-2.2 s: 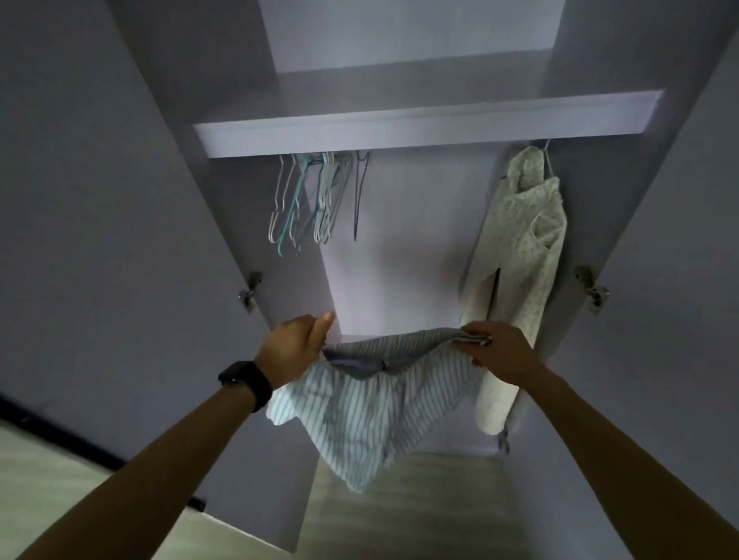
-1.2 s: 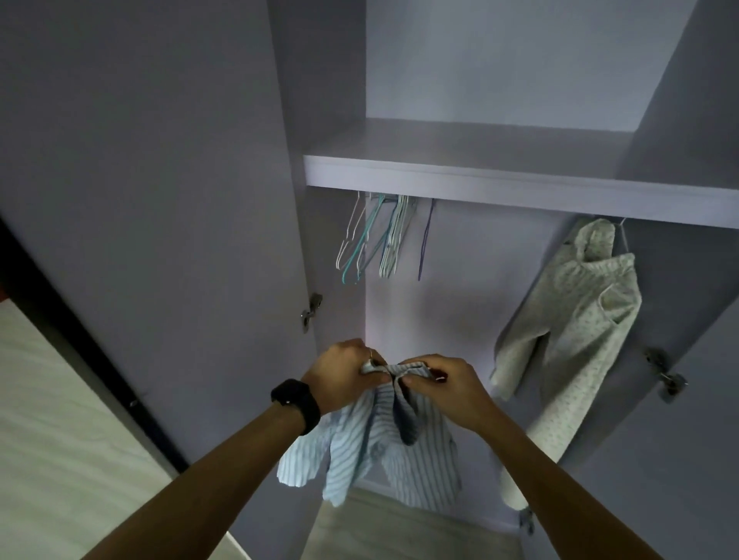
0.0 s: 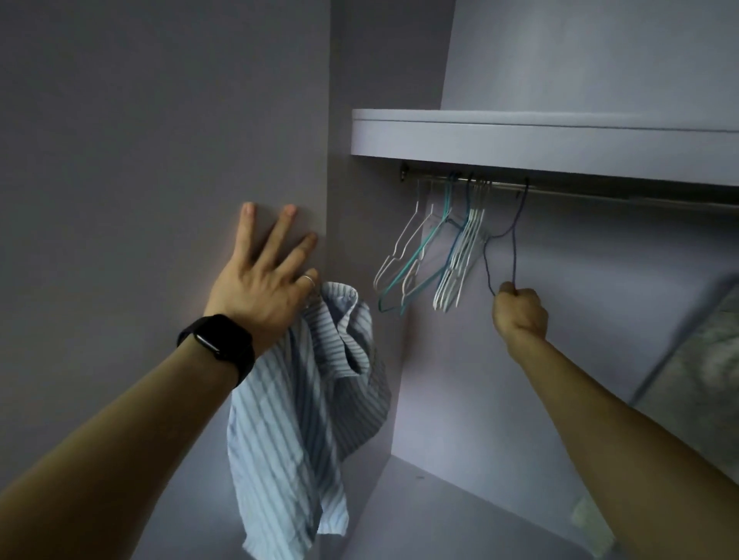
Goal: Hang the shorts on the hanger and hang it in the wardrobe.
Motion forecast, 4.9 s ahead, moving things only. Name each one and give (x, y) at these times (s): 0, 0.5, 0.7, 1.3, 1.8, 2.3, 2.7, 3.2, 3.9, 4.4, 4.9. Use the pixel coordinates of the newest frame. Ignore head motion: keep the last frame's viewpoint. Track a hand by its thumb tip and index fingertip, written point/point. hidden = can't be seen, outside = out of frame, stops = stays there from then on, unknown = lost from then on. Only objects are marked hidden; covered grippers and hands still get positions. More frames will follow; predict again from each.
blue striped shorts: (303, 416) (320, 414) (380, 533) outside hidden outside outside outside outside outside outside
purple hanger: (503, 248) (590, 256) (673, 335) outside outside hidden outside outside outside outside outside
left hand: (309, 292)/(319, 263) (360, 293)/(350, 292) (449, 376)/(420, 383) outside outside outside outside outside (502, 549)/(526, 551) outside/(735, 444) (575, 298)/(611, 291)
right hand: (509, 286)/(509, 300) (643, 309)/(634, 348) outside outside outside outside outside outside outside unknown

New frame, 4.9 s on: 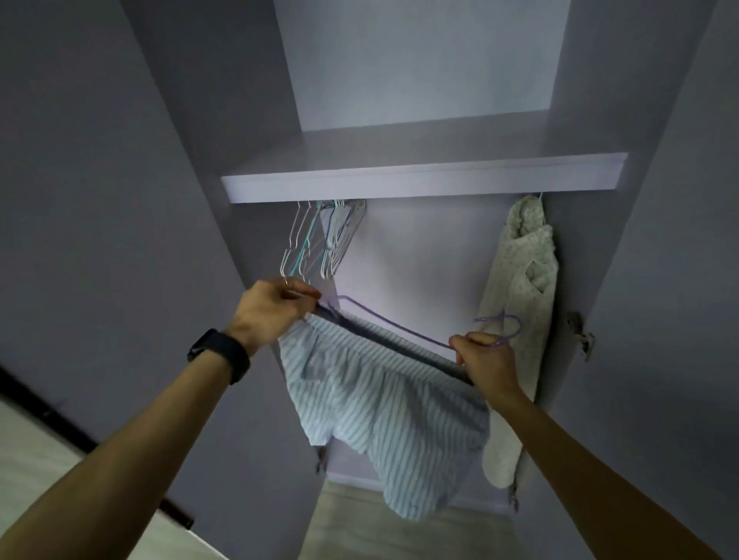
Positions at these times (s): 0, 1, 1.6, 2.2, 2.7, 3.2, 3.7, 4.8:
blue striped shorts: (387, 410) (374, 432) (400, 449) (400, 440) (461, 378) (477, 321) (484, 280) (460, 261)
purple hanger: (421, 341) (365, 348) (389, 369) (393, 352) (447, 282) (484, 244) (495, 202) hidden
left hand: (311, 303)/(320, 299) (383, 321)/(371, 336) (394, 352)/(390, 365) (396, 340)/(388, 334) (382, 254)/(381, 212) (413, 195)/(408, 159) (411, 194)/(406, 162) (488, 378)/(502, 338)
right hand: (452, 346)/(458, 363) (455, 343)/(458, 362) (458, 382)/(452, 381) (452, 380)/(451, 384) (473, 310)/(482, 315) (500, 268)/(506, 276) (509, 226)/(516, 228) (523, 394)/(531, 379)

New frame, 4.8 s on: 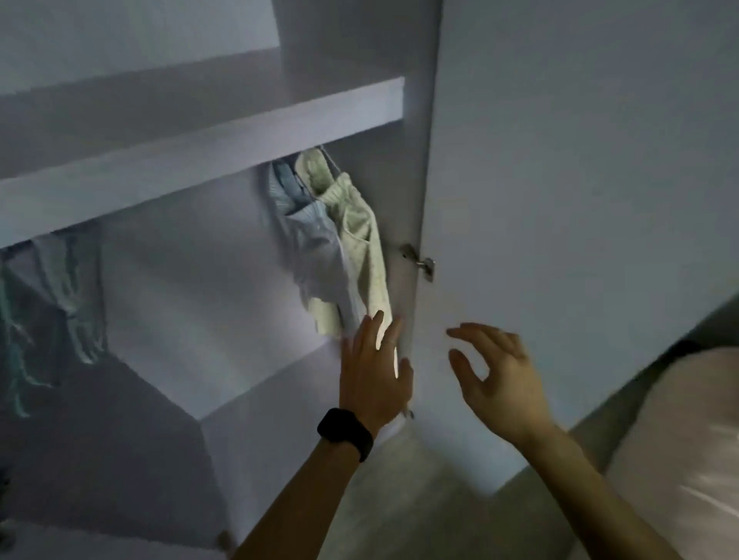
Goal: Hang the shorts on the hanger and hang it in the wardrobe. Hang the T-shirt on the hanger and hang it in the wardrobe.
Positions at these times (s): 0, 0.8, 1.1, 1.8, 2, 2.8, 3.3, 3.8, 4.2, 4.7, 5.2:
left hand: (406, 358)/(397, 311) outside outside outside outside outside unknown
right hand: (454, 358)/(451, 338) outside outside outside outside unknown

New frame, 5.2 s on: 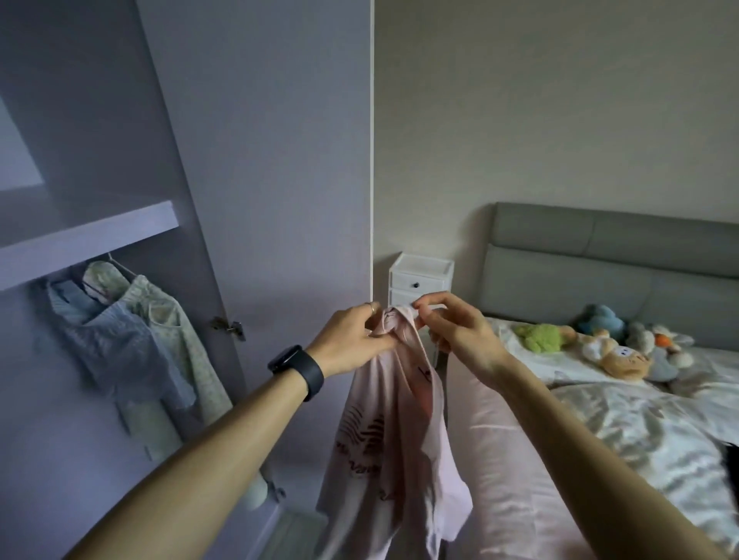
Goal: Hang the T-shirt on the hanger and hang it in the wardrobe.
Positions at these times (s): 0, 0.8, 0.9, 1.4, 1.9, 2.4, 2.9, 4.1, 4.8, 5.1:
pink printed T-shirt: (393, 445) (299, 450) (290, 452) (248, 455) (219, 503) (243, 494) (232, 479) (177, 554) (153, 548) outside
left hand: (399, 336)/(380, 334) (202, 390)/(181, 399) (195, 394)/(163, 398) (135, 464)/(111, 445) (64, 486)/(50, 480) (82, 432)/(82, 422) (130, 430)/(102, 429) (84, 451)/(83, 450) (75, 477)/(82, 491) outside
right hand: (418, 310)/(416, 311) (341, 329)/(345, 329) (331, 323)/(336, 324) (294, 324)/(294, 325) (264, 329)/(265, 332) (294, 336)/(296, 339) (300, 326)/(300, 335) (206, 414)/(199, 419) (85, 462)/(79, 464) (5, 488)/outside

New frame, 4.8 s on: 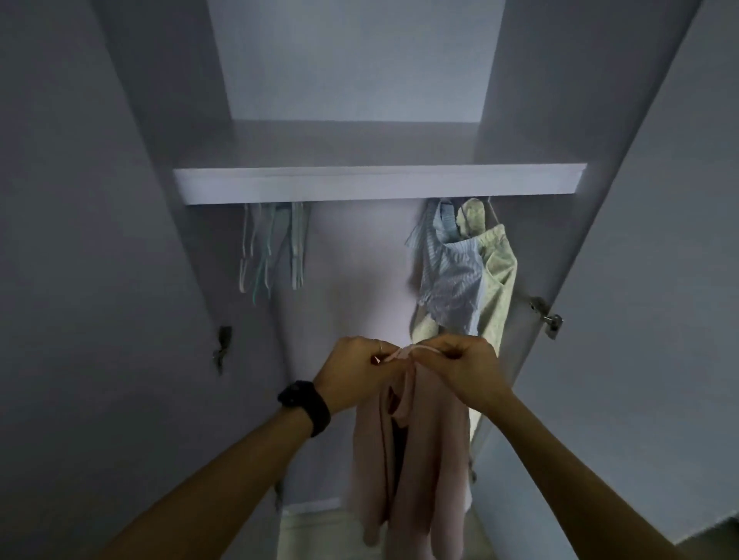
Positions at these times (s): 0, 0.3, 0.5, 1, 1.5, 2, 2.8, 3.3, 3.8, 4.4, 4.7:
pink printed T-shirt: (413, 450) (379, 417) (341, 395) (220, 391) (217, 406) (209, 403) (416, 486) (494, 505) (465, 486) (507, 465) (494, 451)
white wire hanger: hidden hidden hidden hidden (302, 244) (318, 234) (427, 364) (457, 394) (492, 389) (501, 351) (525, 343)
left hand: (406, 357)/(403, 369) (349, 332)/(350, 322) (281, 335)/(281, 309) (173, 290)/(168, 261) (185, 284)/(168, 262) (174, 293)/(162, 269) (387, 386)/(406, 362) (426, 408)/(443, 407) (449, 406)/(462, 398) (465, 368)/(465, 357) (420, 387)/(418, 378)
right hand: (416, 352)/(414, 351) (375, 331)/(370, 326) (348, 307)/(345, 299) (291, 269)/(303, 272) (282, 264)/(291, 276) (331, 244)/(331, 252) (521, 406)/(549, 443) (524, 423)/(506, 430) (484, 341)/(477, 357) (489, 388)/(484, 386) (526, 344)/(522, 355)

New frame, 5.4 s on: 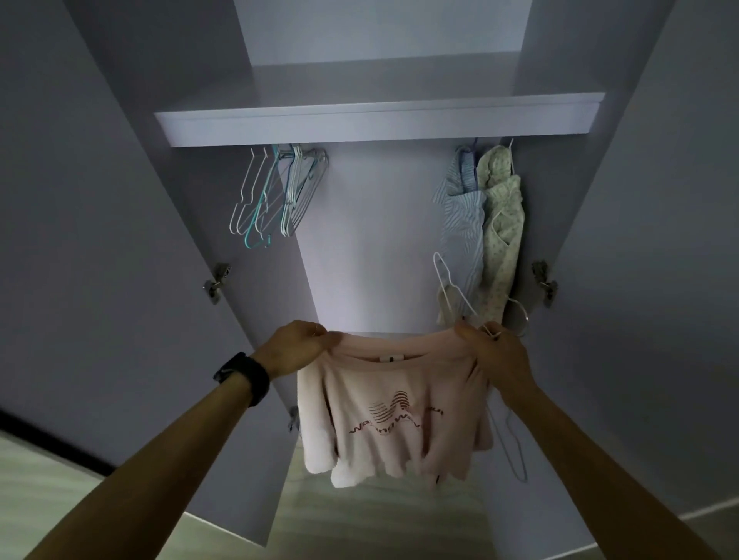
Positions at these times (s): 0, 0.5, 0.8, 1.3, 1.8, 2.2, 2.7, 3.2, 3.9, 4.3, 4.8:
pink printed T-shirt: (393, 410) (403, 412) (385, 392) (385, 353) (375, 339) (378, 347) (426, 367) (410, 371) (393, 386) (358, 391) (355, 371)
white wire hanger: (479, 335) (519, 421) (520, 249) (428, 199) (413, 244) (418, 247) (412, 264) (426, 236) (384, 261) (350, 272) (334, 251)
left hand: (339, 332)/(328, 354) (356, 317)/(355, 326) (394, 285)/(395, 289) (377, 219)/(381, 217) (302, 181)/(307, 182) (281, 172)/(287, 184) (336, 233)/(339, 236) (364, 258)/(363, 271) (345, 268)/(344, 283) (355, 251)/(347, 255) (337, 235)/(335, 243)
right hand: (457, 318)/(471, 342) (465, 335)/(479, 361) (554, 252)/(546, 286) (471, 233)/(476, 251) (454, 252)/(465, 279) (456, 239)/(461, 264) (397, 252)/(427, 258) (420, 212)/(444, 232) (418, 234)/(417, 249) (429, 274)/(454, 301) (446, 279)/(450, 287)

